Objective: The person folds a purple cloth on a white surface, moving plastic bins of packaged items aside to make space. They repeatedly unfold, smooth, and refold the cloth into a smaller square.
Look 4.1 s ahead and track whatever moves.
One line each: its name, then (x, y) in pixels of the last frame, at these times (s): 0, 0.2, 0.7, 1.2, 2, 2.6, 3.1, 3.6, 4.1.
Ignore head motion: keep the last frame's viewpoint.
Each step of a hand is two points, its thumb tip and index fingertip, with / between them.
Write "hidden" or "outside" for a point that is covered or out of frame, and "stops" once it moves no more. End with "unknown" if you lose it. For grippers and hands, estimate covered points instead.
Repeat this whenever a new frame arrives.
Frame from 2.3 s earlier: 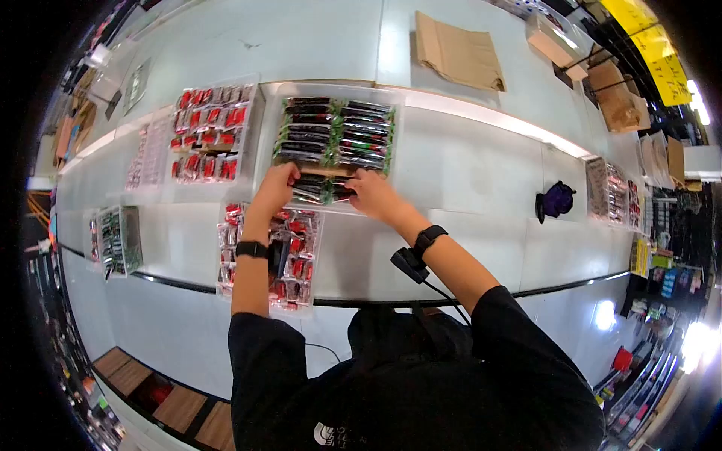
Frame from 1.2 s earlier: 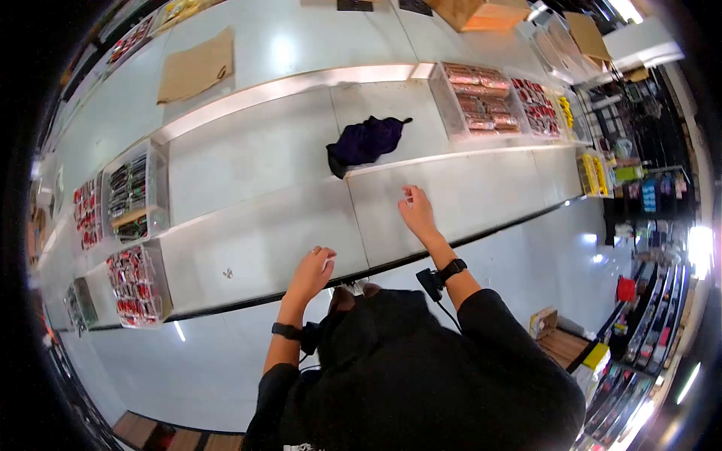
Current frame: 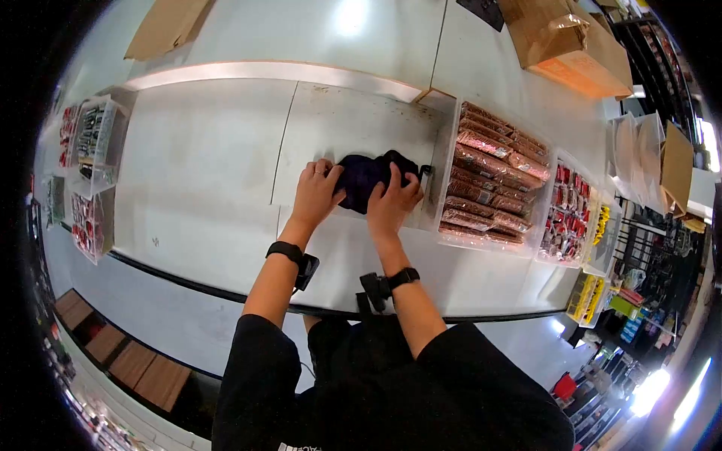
purple cloth: (367, 178) (378, 176) (378, 156) (382, 152) (383, 145) (372, 152) (342, 147) (295, 141) (275, 151)
left hand: (341, 191)/(341, 165) (344, 187)/(345, 164) (351, 177)/(359, 151) (357, 173)/(359, 146) (357, 164)/(358, 142) (346, 173)/(348, 149) (321, 170)/(319, 146) (275, 173)/(272, 151) (255, 174)/(254, 155)
right hand: (380, 181)/(398, 162) (380, 167)/(412, 162) (385, 128)/(426, 129) (399, 117)/(424, 112) (399, 115)/(422, 106) (387, 124)/(404, 110) (344, 116)/(345, 95) (293, 110)/(283, 88) (276, 125)/(280, 111)

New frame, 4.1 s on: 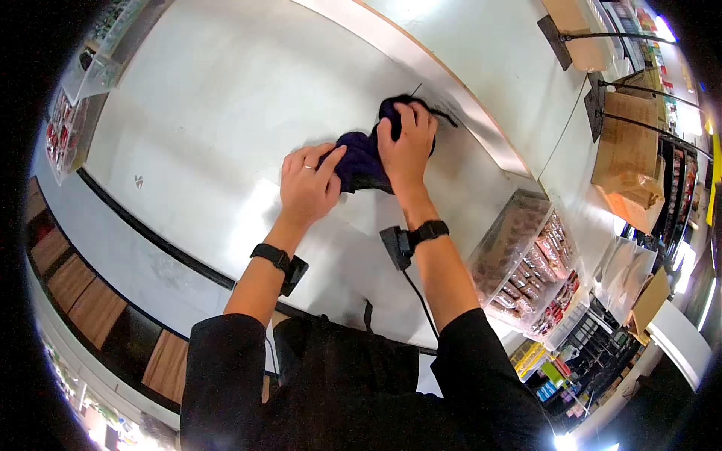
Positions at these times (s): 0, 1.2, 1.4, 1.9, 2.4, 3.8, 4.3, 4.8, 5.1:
purple cloth: (370, 153) (285, 281) (219, 347) (191, 388) (176, 407) (172, 390) (229, 369) (201, 367) (214, 396)
left hand: (331, 167)/(344, 145) (259, 282)/(285, 266) (203, 350)/(214, 330) (186, 393)/(182, 396) (190, 428)/(188, 428) (198, 407)/(191, 403) (204, 393)/(197, 389) (177, 384)/(169, 382) (175, 403)/(167, 400)
right hand: (384, 123)/(397, 109) (278, 284)/(284, 285) (208, 361)/(213, 358) (183, 371)/(182, 361) (165, 390)/(161, 381) (187, 392)/(185, 392) (198, 408)/(185, 402) (396, 355)/(392, 337) (524, 312)/(502, 301)

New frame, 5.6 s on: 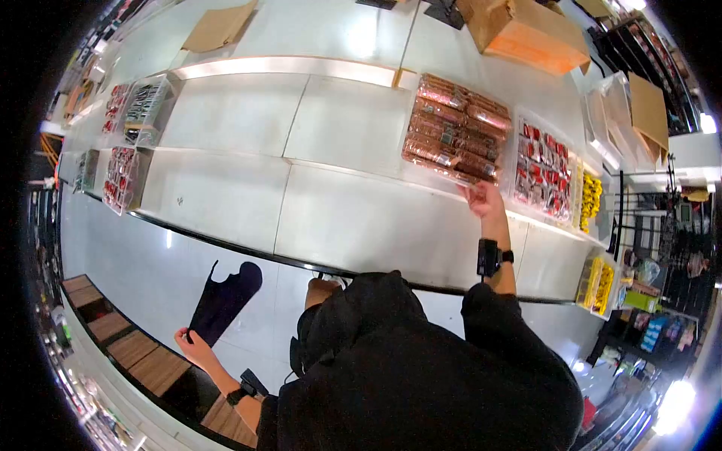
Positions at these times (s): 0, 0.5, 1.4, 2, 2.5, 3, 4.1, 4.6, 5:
purple cloth: (223, 302) (287, 277) (379, 206) (271, 173) (209, 187) (217, 168) (425, 305) (468, 285) (466, 232)
clear plastic bin of brown sausage packs: (457, 131) (452, 144) (451, 141) (334, 117) (215, 118) (203, 107) stops
left hand: (192, 322)/(189, 319) (302, 226)/(300, 254) (397, 157)/(400, 161) (267, 146)/(278, 145) (174, 163)/(182, 160) (201, 177)/(201, 163) (389, 323)/(389, 315) (437, 290)/(435, 286) (437, 226)/(437, 218)
right hand: (477, 183)/(471, 180) (451, 192)/(444, 191) (485, 181)/(485, 176) (384, 151)/(394, 137) (236, 119)/(243, 104) (238, 137)/(249, 128) (453, 305)/(456, 289) (494, 276)/(495, 258) (484, 219)/(492, 204)

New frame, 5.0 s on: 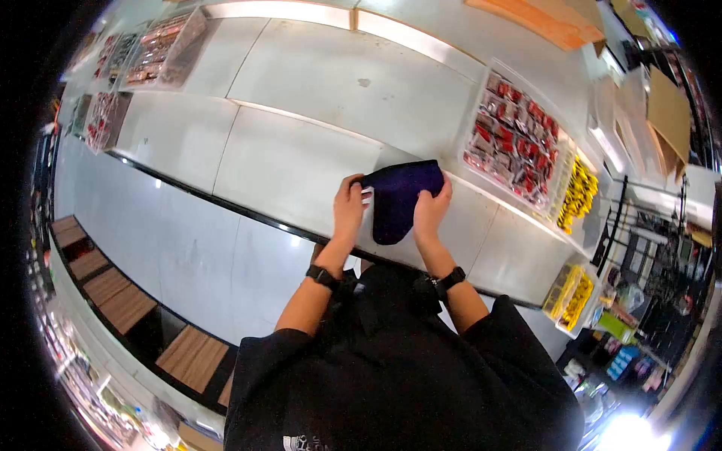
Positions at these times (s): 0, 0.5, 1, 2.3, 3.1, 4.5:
purple cloth: (399, 194) (376, 144) (327, 104) (370, 95) (394, 131) (386, 230)
left hand: (361, 180)/(366, 172) (335, 129)/(334, 135) (287, 101)/(278, 111) (346, 58)/(345, 54) (365, 118)/(366, 113) (351, 209)/(342, 197)
right hand: (425, 182)/(442, 167) (379, 114)/(394, 104) (301, 84)/(306, 69) (359, 56)/(363, 51) (375, 115)/(382, 111) (424, 231)/(431, 222)

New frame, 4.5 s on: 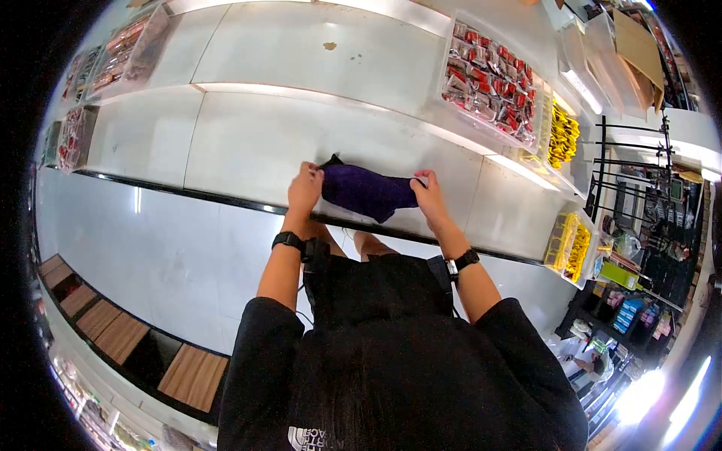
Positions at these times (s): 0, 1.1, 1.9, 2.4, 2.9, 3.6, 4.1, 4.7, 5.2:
purple cloth: (367, 189) (330, 95) (340, 72) (350, 71) (352, 71) (387, 69) (388, 72) (379, 66) (339, 37)
left hand: (326, 176)/(315, 166) (293, 102)/(295, 90) (344, 64)/(351, 43) (352, 62)/(354, 42) (353, 86)/(352, 62) (406, 59)/(407, 39) (400, 60)/(403, 42) (392, 65)/(392, 46) (337, 41)/(331, 28)
right hand: (408, 182)/(413, 173) (381, 63)/(384, 63) (345, 64)/(358, 46) (341, 57)/(359, 43) (338, 81)/(357, 61) (394, 29)/(417, 33) (399, 38)/(421, 33) (392, 40)/(408, 29) (323, 17)/(322, 6)

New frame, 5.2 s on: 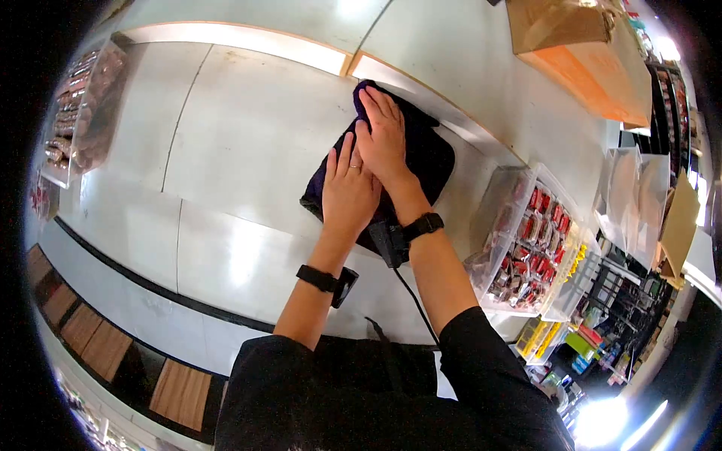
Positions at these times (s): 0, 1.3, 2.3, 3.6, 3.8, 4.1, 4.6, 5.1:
purple cloth: (381, 163) (372, 173) (378, 179) (370, 173) (385, 193) (414, 210) (377, 164) (403, 196)
right hand: (363, 116)/(363, 90) (359, 132)/(374, 94) (378, 154)/(394, 112) (349, 120)/(340, 109) (393, 152)/(393, 138) (424, 160)/(449, 142) (352, 127)/(352, 94) (382, 143)/(397, 109)

